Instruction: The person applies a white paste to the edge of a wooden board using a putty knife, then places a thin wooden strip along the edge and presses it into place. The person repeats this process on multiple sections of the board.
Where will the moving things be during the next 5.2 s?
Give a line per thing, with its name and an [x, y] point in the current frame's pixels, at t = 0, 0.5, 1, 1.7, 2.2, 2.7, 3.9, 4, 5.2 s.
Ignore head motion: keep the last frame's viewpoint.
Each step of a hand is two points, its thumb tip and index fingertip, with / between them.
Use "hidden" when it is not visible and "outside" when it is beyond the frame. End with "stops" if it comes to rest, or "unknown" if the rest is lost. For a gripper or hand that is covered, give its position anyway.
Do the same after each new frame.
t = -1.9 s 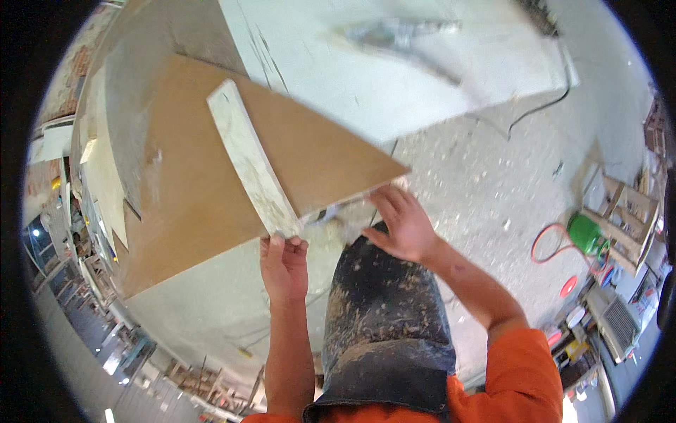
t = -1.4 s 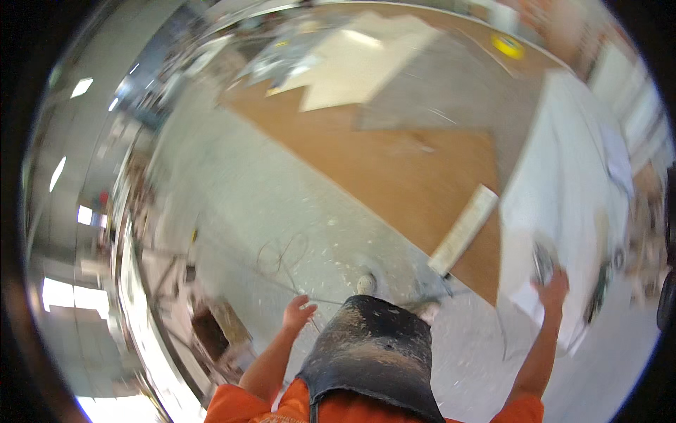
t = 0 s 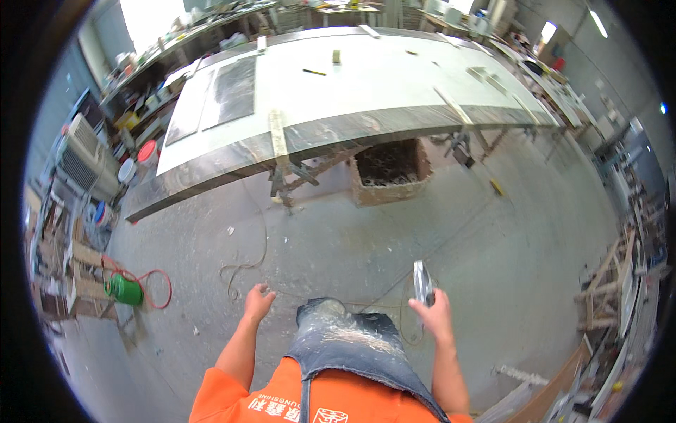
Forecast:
metal spring clamp: [423, 283] [368, 137] [347, 124] [350, 122] [350, 122] [350, 122] hidden hidden hidden
metal spring clamp: [303, 174] [303, 174] hidden hidden [330, 188] [351, 188] outside outside outside
metal spring clamp: [278, 185] [278, 185] hidden hidden [248, 226] [339, 185] outside outside outside
L-shaped stone bracket: [278, 135] [278, 135] [278, 135] [278, 135] [278, 135] [278, 135] [500, 242] [509, 266] outside
left hand: [273, 296]/[264, 288] [279, 222]/[258, 202] [290, 222]/[287, 209] [248, 254]/[239, 244] [260, 245]/[250, 231] [328, 184]/[315, 178] [470, 253]/[473, 238] [478, 275]/[482, 261] outside
right hand: [410, 303]/[429, 291] [369, 148]/[375, 126] [348, 135]/[349, 119] [307, 184]/[304, 181] [335, 198]/[334, 182] [343, 198]/[339, 197] outside outside outside

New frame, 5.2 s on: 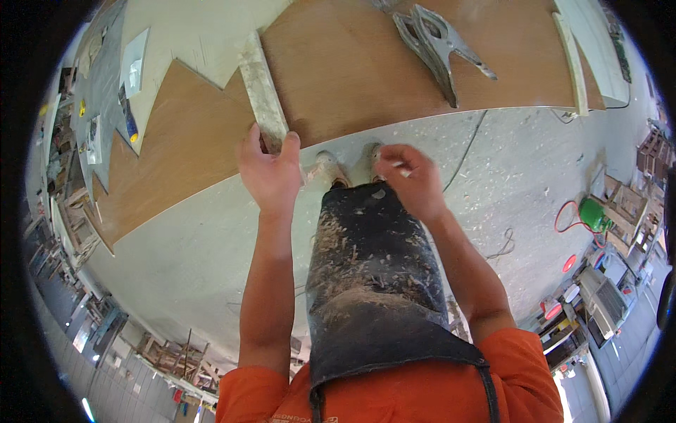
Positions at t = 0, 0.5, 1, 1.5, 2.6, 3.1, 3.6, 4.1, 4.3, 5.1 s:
metal spring clamp: [444, 38] [444, 38] [444, 38] [444, 38] [444, 38] [440, 49] [366, 188] [328, 155] [323, 155] [328, 151]
L-shaped stone bracket: [263, 93] [268, 95] [283, 108] [289, 114] [270, 88] [272, 91] [274, 95] [278, 100] [277, 102] [250, 99]
left hand: [290, 135]/[263, 127] [279, 121]/[261, 123] [287, 146]/[261, 113] [291, 163]/[273, 122] [292, 170]/[281, 153] [287, 167]/[281, 154] [275, 169]/[274, 152] [265, 168]/[268, 149] [264, 169]/[267, 150] [256, 172]/[266, 160]
right hand: [382, 164]/[384, 153] [312, 180]/[314, 151] [298, 165]/[297, 137] [297, 165]/[291, 139] [440, 124]/[470, 88] [456, 93]/[482, 48] [382, 195]/[381, 158] [350, 152]/[347, 127] [345, 152]/[345, 137] [443, 95]/[467, 56]

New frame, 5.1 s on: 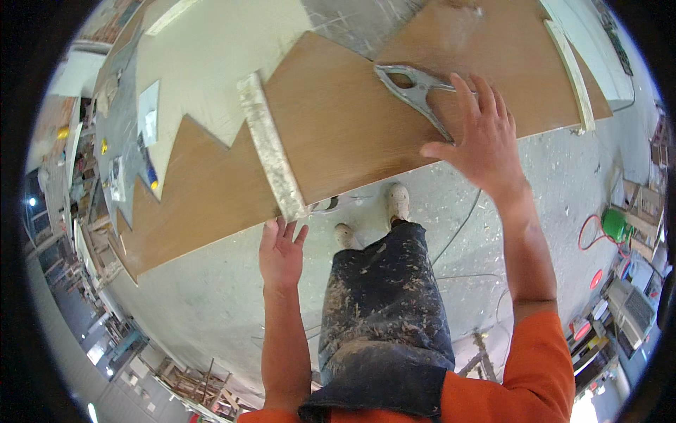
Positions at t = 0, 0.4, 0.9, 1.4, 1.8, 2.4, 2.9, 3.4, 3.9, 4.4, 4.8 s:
metal spring clamp: [418, 90] [478, 151] [314, 239] [299, 216] [297, 218] [288, 229] [278, 240] [278, 240] hidden hidden hidden
left hand: [267, 221]/[277, 209] [241, 219]/[251, 219] [238, 221]/[255, 219] [225, 224]/[245, 224] [226, 225]/[244, 224] [212, 234]/[219, 232] [168, 246]/[172, 247] [158, 255]/[161, 255] [287, 333]/[294, 332] [325, 313]/[327, 307] [316, 391]/[323, 387]
right hand: [438, 138]/[457, 93] [464, 197]/[479, 154] [306, 257]/[312, 234] [294, 216]/[294, 203] [288, 217]/[292, 196] [324, 260]/[330, 240] [279, 291]/[282, 277] [240, 299]/[245, 284] [187, 281]/[189, 275] [199, 326]/[200, 323] [228, 374]/[230, 372]

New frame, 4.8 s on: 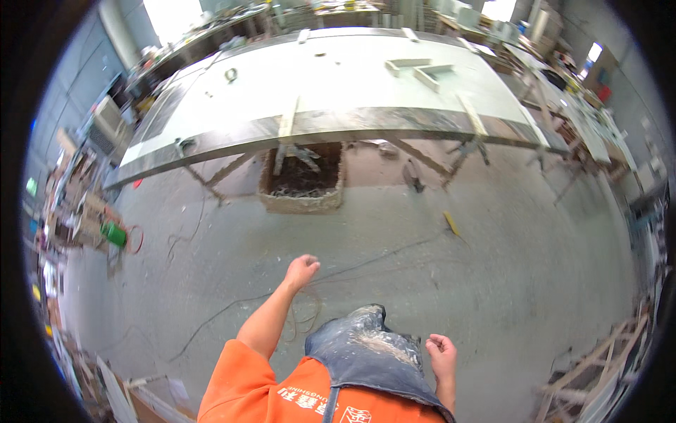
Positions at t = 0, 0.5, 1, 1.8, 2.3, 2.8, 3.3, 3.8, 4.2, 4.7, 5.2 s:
pair of metal spring clamps: [293, 157] [293, 157] [298, 173] [308, 179] [316, 184] [383, 252] [429, 344] outside outside outside outside
L-shaped stone bracket: [287, 119] [287, 119] [287, 119] [287, 119] [287, 119] [292, 122] [405, 170] [549, 258] outside outside outside
left hand: [317, 267]/[314, 263] [274, 251]/[261, 234] [292, 197]/[292, 189] [252, 217]/[250, 204] [308, 207]/[308, 202] [294, 138]/[285, 140] [355, 133]/[352, 134] [536, 251]/[528, 250] [554, 413]/[550, 416] outside outside
right hand: [428, 344]/[430, 337] [378, 228]/[381, 221] [317, 189]/[327, 172] [326, 197]/[329, 184] [304, 213]/[312, 208] [368, 269]/[373, 259] [413, 329]/[420, 326] outside outside outside outside

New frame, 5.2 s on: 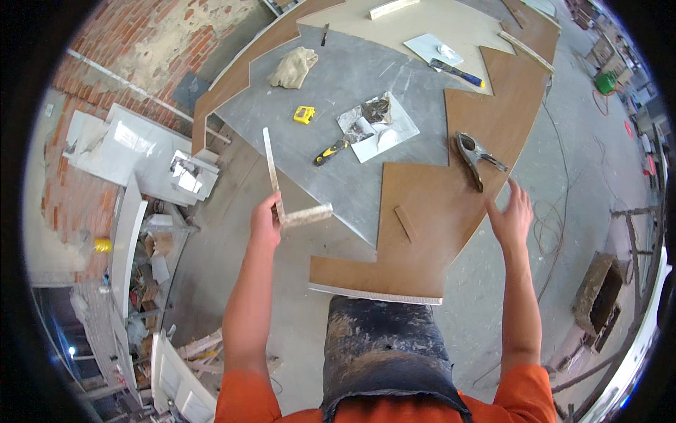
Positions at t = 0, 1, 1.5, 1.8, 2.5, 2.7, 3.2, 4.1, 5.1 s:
L-shaped stone bracket: [277, 190] [301, 158] [301, 158] [301, 158] [301, 158] [301, 158] [297, 148] [237, 327] [401, 277]
long white edge strip: [375, 295] [392, 296] hidden hidden hidden hidden hidden hidden hidden
small thin plywood strip: [405, 223] [405, 223] [405, 223] [405, 223] [405, 223] [405, 223] [405, 223] [434, 187] [432, 184]
left hand: [276, 195]/[280, 197] [363, 307]/[372, 283] [339, 294]/[342, 292] [326, 271]/[334, 277] [330, 279]/[338, 284] [330, 286]/[332, 293] [306, 151]/[305, 159] [243, 352]/[241, 343] [398, 321]/[381, 300]
right hand: [492, 202]/[514, 181] [397, 359]/[408, 354] [402, 332]/[400, 330] [404, 291]/[397, 294] [408, 293]/[402, 292] [404, 304]/[398, 305] [404, 325]/[409, 322] [393, 200]/[395, 202] [388, 349]/[390, 327]

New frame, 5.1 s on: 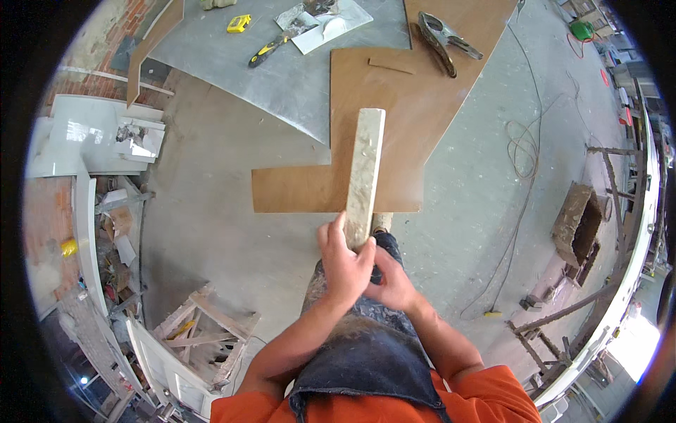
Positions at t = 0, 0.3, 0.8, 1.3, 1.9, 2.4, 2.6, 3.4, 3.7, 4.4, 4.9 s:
L-shaped stone bracket: [363, 178] [404, 183] [378, 212] [358, 170] [367, 149] [355, 149] [353, 150] [358, 150] [355, 152] [352, 149] [335, 153]
left hand: [368, 240]/[342, 213] [374, 235]/[360, 196] [339, 76]/[320, 51] [335, 257]/[324, 240] [368, 221]/[359, 202] [362, 220]/[353, 208] [361, 223]/[352, 210] [326, 205]/[333, 208] [350, 214]/[345, 208] [349, 226]/[338, 212] [330, 230]/[314, 233]
right hand: [361, 279]/[359, 250] [390, 285]/[381, 248] [401, 303]/[383, 276] [365, 255]/[352, 227] [371, 189]/[392, 165] [353, 183]/[380, 151] [349, 185]/[375, 152] [351, 179]/[380, 147] [354, 178]/[384, 146] [402, 137]/[428, 101] [441, 69]/[471, 49]

